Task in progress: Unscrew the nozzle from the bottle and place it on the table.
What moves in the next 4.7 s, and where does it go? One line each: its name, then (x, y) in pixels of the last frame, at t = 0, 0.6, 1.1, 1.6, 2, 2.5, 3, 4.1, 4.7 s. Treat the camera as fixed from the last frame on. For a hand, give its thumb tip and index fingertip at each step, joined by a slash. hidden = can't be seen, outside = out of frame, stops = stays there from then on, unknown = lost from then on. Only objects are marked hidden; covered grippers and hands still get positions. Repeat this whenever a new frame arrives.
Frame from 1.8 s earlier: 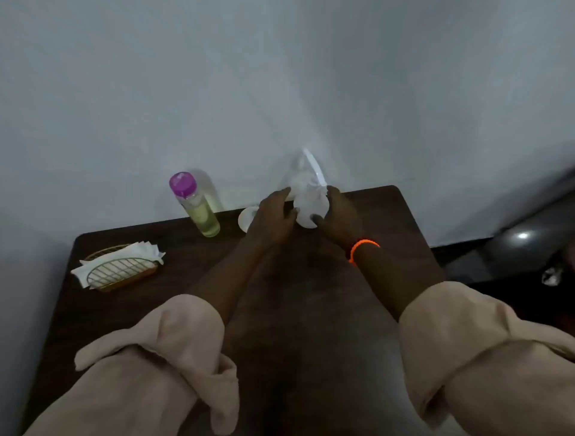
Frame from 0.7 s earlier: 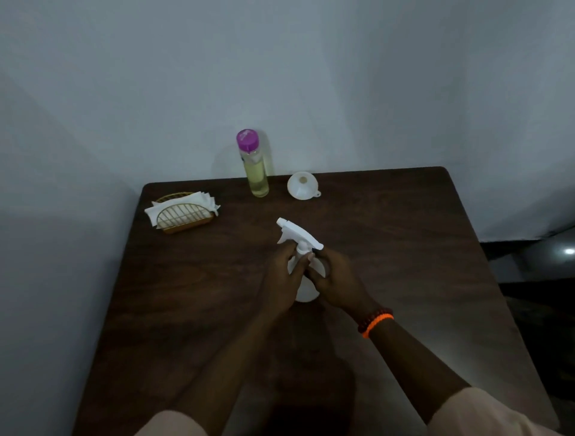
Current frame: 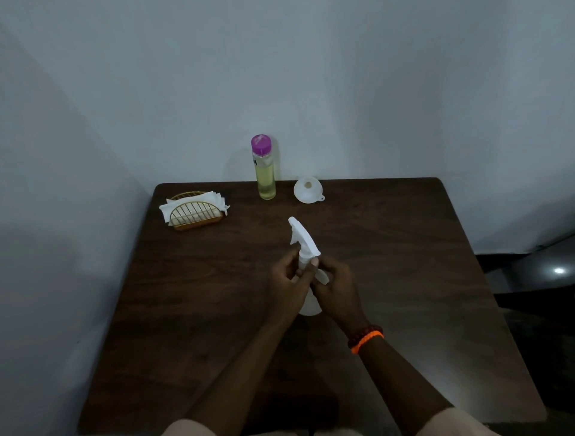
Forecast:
white plastic spray bottle body: (311, 295) (309, 303) (310, 303) (313, 298) (309, 284) (310, 292) (324, 298) (324, 295) (322, 280)
white spray nozzle with tube: (305, 241) (302, 248) (306, 247) (307, 240) (295, 183) (292, 162) (267, 178) (238, 178) (283, 273)
left hand: (315, 260)/(313, 251) (318, 261)/(300, 257) (319, 260)/(309, 254) (320, 252)/(312, 256) (308, 200)/(296, 201) (299, 177)/(291, 183) (267, 191)/(272, 197) (234, 213)/(248, 195) (276, 291)/(276, 278)
right hand: (303, 270)/(303, 261) (304, 278)/(301, 266) (306, 275)/(302, 267) (305, 271)/(305, 258) (303, 271)/(307, 255) (301, 285)/(303, 261) (318, 290)/(318, 270) (320, 292)/(320, 268) (321, 281)/(325, 262)

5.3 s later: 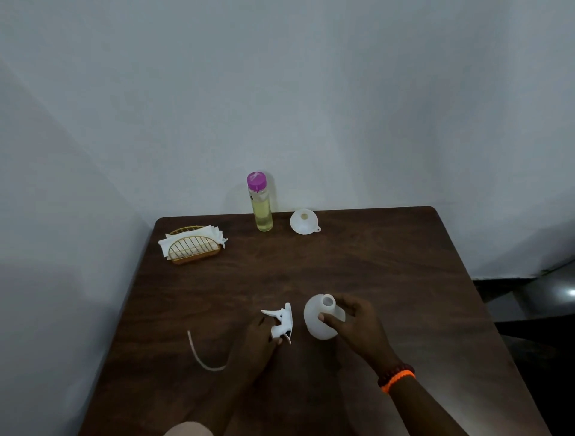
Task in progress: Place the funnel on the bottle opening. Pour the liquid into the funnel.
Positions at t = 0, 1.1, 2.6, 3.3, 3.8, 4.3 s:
white spray nozzle with tube: (282, 322) (222, 353) stops
white plastic funnel: (305, 222) (303, 216) (330, 289) (331, 294) stops
left hand: (282, 335)/(275, 323) (278, 226)/(273, 226) (309, 288)/(311, 291) (311, 293)/(313, 298) (304, 286)/(305, 300) (263, 201)/(239, 184)
right hand: (318, 317)/(326, 297) (314, 216)/(317, 206) (358, 294)/(350, 285) (356, 297)/(348, 291) (366, 270)/(363, 277) (298, 223)/(301, 203)

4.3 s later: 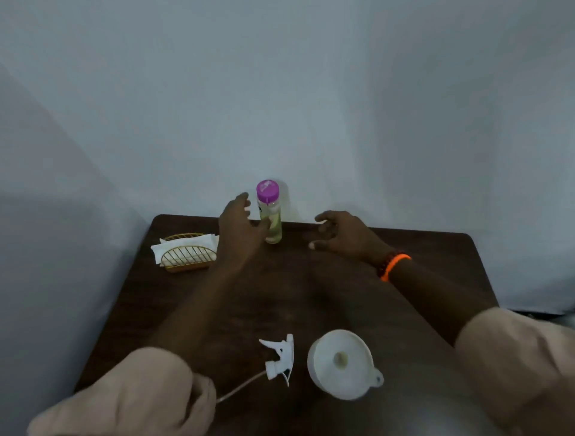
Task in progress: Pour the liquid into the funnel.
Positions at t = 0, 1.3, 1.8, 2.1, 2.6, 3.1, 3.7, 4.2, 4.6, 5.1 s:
tall clear bottle: (271, 220) outside outside outside outside outside outside outside (406, 433) outside
purple bottle cap: (268, 191) (573, 407) outside outside outside outside (276, 413) (285, 366) (290, 364) (290, 363)
left hand: (272, 219)/(246, 194) outside/(529, 289) outside/(373, 390) outside/(330, 428) outside/(342, 394) outside/(357, 407) (308, 366)/(326, 384) (314, 350)/(313, 355) (325, 352)/(318, 348) (320, 350)/(320, 354)
right hand: (311, 249)/(317, 222) outside/(418, 394) outside outside outside outside/(322, 430) outside/(329, 433) outside/(402, 427) outside/(389, 404) outside/(392, 414)

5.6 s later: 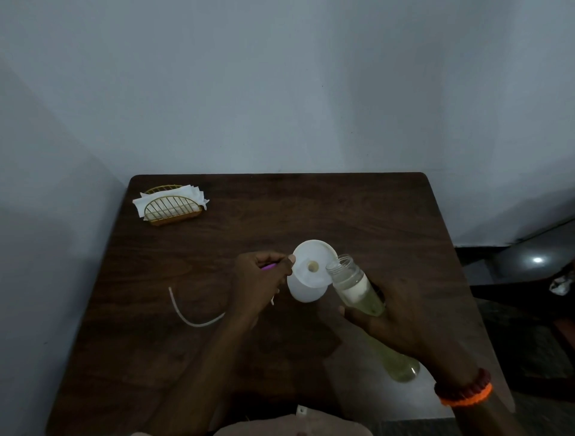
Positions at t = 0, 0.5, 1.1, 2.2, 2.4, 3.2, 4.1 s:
tall clear bottle: (372, 315) (375, 323) (376, 327) stops
right hand: (341, 309)/(351, 290) (341, 311)/(352, 293) (341, 312)/(353, 292) (341, 317)/(357, 302) (341, 318)/(356, 303) (341, 318)/(356, 301) (341, 313)/(353, 292)

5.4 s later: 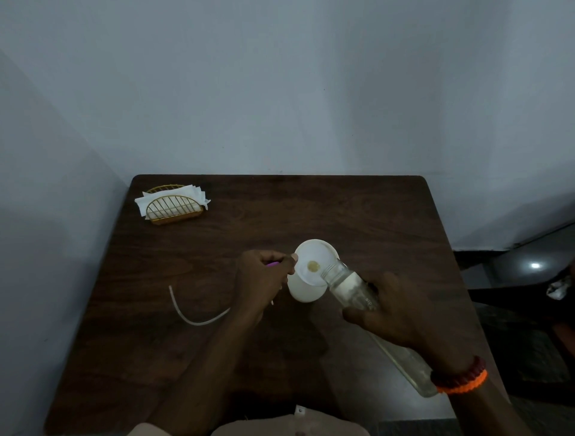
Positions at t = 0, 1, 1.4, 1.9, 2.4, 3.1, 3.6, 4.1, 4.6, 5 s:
tall clear bottle: (379, 325) (379, 324) (376, 325) (359, 332) (293, 341) (253, 318) (242, 324) (234, 328) (230, 318) (190, 233)
purple bottle cap: (272, 264) (272, 264) (273, 266) (256, 275) (264, 265) (233, 253) (217, 259) (204, 263) (203, 252) (166, 156)
left hand: (295, 254)/(295, 264) (296, 255)/(296, 267) (296, 254)/(296, 266) (280, 255)/(280, 273) (303, 240)/(297, 257) (233, 257)/(220, 210) (224, 262)/(215, 219) (240, 260)/(225, 224) (205, 255)/(207, 219) (178, 169)/(180, 138)
right hand: (343, 310)/(357, 293) (343, 310)/(357, 297) (343, 314)/(355, 292) (328, 327)/(340, 304) (265, 321)/(277, 292) (229, 292)/(247, 263) (221, 296)/(237, 264) (216, 299)/(234, 273) (210, 289)/(230, 257) (185, 219)/(200, 184)

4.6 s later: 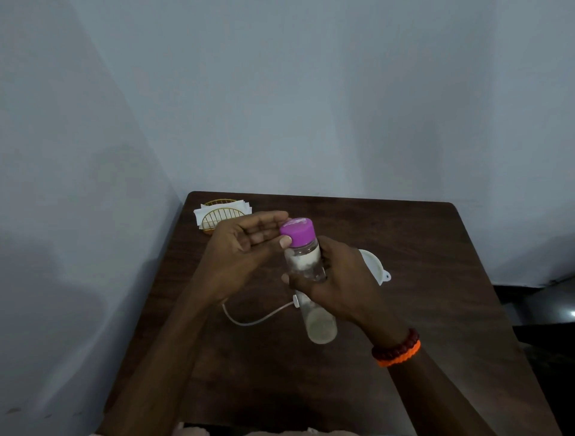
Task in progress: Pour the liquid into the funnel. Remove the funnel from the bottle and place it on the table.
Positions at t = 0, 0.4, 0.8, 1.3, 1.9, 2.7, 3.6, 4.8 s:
white plastic funnel: (372, 268) (372, 268) (372, 268) (372, 268) (372, 268) (360, 268) (365, 268) (318, 203)
tall clear bottle: (312, 289) (290, 223) (285, 181) (285, 187) stops
purple bottle cap: (297, 232) (280, 163) (282, 142) (287, 155) (282, 158) stops
left hand: (285, 243)/(284, 215) (271, 173)/(271, 152) (292, 151)/(282, 132) (292, 164)/(286, 149) (287, 169)/(280, 149) (341, 258)/(343, 261) (342, 259)/(345, 261) (304, 201)/(305, 203)
right hand: (285, 272)/(298, 250) (270, 213)/(278, 189) (277, 179)/(281, 160) (281, 184)/(287, 169) (276, 191)/(286, 172) (375, 267)/(370, 268) (389, 265)/(377, 267) (334, 205)/(325, 199)

